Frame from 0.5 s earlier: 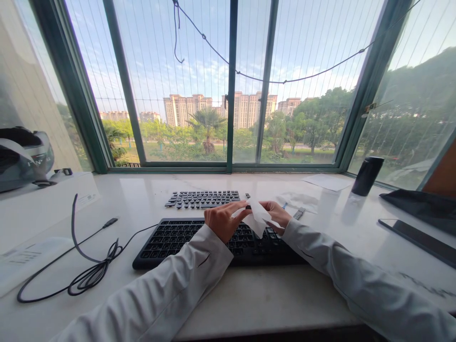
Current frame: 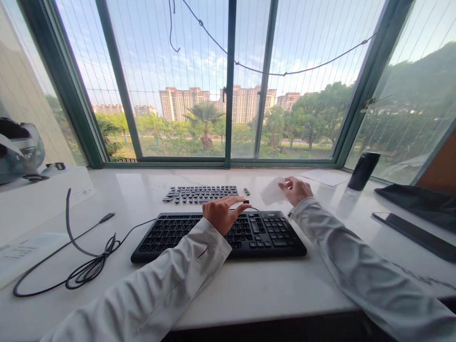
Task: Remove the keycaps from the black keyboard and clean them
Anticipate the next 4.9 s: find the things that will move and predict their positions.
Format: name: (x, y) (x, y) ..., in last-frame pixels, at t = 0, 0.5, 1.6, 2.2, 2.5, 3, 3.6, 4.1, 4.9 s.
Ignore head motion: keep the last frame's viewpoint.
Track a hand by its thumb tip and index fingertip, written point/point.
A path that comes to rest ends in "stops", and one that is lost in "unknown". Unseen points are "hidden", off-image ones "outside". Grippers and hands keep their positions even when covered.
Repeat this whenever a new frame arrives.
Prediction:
white cleaning wipe: (274, 192) hidden (288, 192) stops
black keycap: (246, 201) (246, 206) (256, 213) (256, 213) (256, 214) (256, 217) hidden hidden hidden
left hand: (249, 205)/(246, 199) (251, 209)/(245, 205) (247, 211)/(247, 209) (248, 213)/(248, 212) (253, 219)/(258, 212) (252, 222)/(259, 216) (248, 212)/(248, 209) (242, 213)/(239, 214) (237, 212)/(235, 214)
right hand: (278, 184)/(282, 183) (254, 203)/(253, 202) (258, 214)/(257, 213) (258, 215)/(257, 213) (258, 216)/(259, 215) (260, 215)/(258, 217) (259, 209)/(257, 211) (262, 197)/(261, 198) (243, 189)/(244, 187)

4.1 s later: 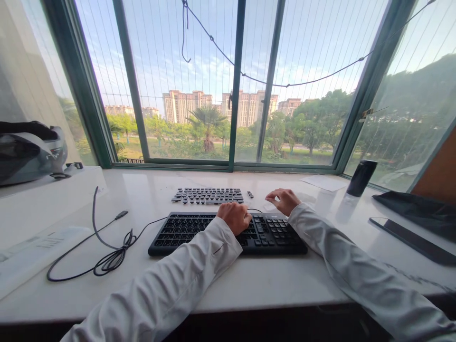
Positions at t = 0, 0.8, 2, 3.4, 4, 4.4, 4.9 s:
white cleaning wipe: (291, 195) (291, 195) (291, 195) (255, 211) (253, 222) (252, 216) (251, 213)
black keycap: (252, 197) (252, 196) (250, 205) hidden (258, 209) hidden hidden
left hand: (248, 213)/(244, 215) (244, 212)/(241, 215) (252, 210)/(251, 204) (254, 208)/(256, 204) (257, 211)/(263, 209) (254, 206)/(258, 201) (251, 206)/(255, 199)
right hand: (266, 199)/(265, 200) (247, 192)/(247, 190) (273, 193)/(274, 193) (259, 208)/(249, 202) (259, 212)/(248, 208) (259, 208)/(249, 202) (257, 204)/(247, 200)

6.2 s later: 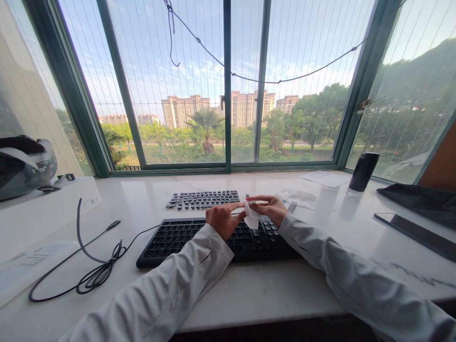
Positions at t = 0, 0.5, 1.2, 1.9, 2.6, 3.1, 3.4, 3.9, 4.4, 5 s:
right hand: (250, 204)/(246, 199) (251, 199)/(247, 200) (248, 207)/(245, 205) (249, 203)/(249, 209) (247, 205)/(242, 213) (245, 210)/(244, 217) (247, 204)/(245, 214) (248, 205)/(248, 211) (252, 197)/(249, 205) (248, 207)/(244, 211)

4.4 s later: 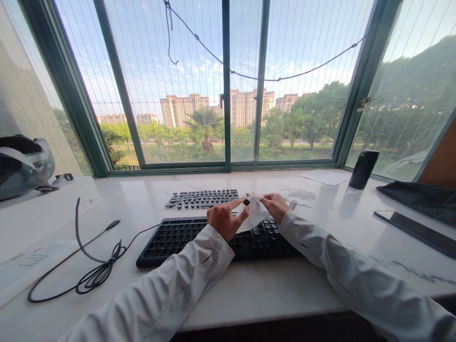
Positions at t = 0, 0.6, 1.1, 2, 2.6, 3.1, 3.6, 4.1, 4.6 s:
white cleaning wipe: (253, 213) (248, 220) (248, 223) (263, 196) (274, 193) stops
black keycap: (247, 202) (246, 205) (246, 207) (240, 196) (246, 202) (250, 209) (258, 220) (258, 220) hidden
left hand: (249, 207)/(244, 197) (247, 208)/(244, 197) (248, 208)/(247, 200) (242, 200)/(240, 193) (247, 206)/(248, 195) (252, 213)/(249, 193) (252, 216)/(254, 208) (251, 221)/(258, 217) (253, 228)/(260, 226)
right hand: (252, 196)/(249, 204) (248, 205)/(244, 210) (247, 203)/(246, 213) (266, 182)/(267, 189) (258, 198)/(257, 191) (254, 213)/(251, 208) (259, 224)/(258, 220) (260, 223)/(259, 220) (268, 224)/(269, 229)

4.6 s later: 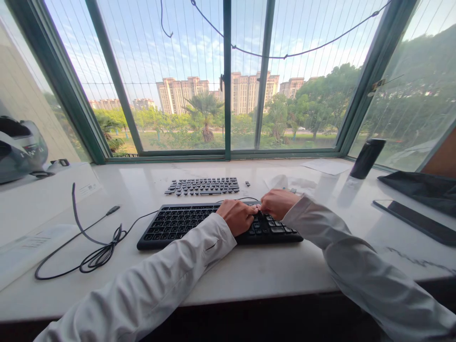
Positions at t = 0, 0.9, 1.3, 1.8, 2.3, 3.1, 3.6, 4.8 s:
white cleaning wipe: (276, 182) (276, 182) hidden hidden hidden (275, 185) (259, 201) (260, 209)
black keycap: (248, 185) (248, 185) (248, 185) (248, 183) (244, 188) (241, 192) (244, 188) hidden
left hand: (252, 215)/(259, 213) (236, 203)/(235, 207) (234, 202)/(232, 205) (234, 202)/(233, 206) (238, 199)/(237, 189) (242, 195)/(241, 190) (245, 191)/(244, 185) (249, 198)/(246, 185)
right hand: (267, 211)/(268, 216) (265, 189)/(261, 188) (250, 179)/(254, 178) (244, 183)/(249, 180) (242, 188)/(246, 191) (282, 178)/(285, 178) (251, 183)/(254, 185) (244, 192)/(242, 195)

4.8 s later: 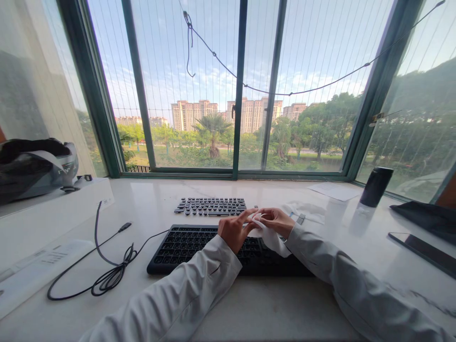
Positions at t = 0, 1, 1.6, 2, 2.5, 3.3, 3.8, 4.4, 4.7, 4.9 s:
white cleaning wipe: (271, 237) (271, 236) (270, 234) (267, 232) (263, 238) (264, 229) (261, 233) (259, 235) (265, 238) (268, 238)
black keycap: hidden hidden (256, 221) (258, 217) (256, 217) (254, 210) hidden hidden hidden (255, 217)
left hand: (260, 225)/(256, 210) (258, 223)/(258, 214) (258, 222)/(259, 217) (258, 220)/(258, 214) (258, 221)/(256, 212) (257, 215)/(251, 209) (257, 217)/(253, 215) stops
right hand: (255, 218)/(252, 220) (256, 217)/(254, 219) (258, 214)/(258, 215) (262, 205)/(256, 207) (256, 213)/(252, 210) (264, 205)/(259, 203) (257, 213)/(254, 212) (257, 214)/(253, 212) (257, 212)/(255, 215) (257, 212)/(256, 214)

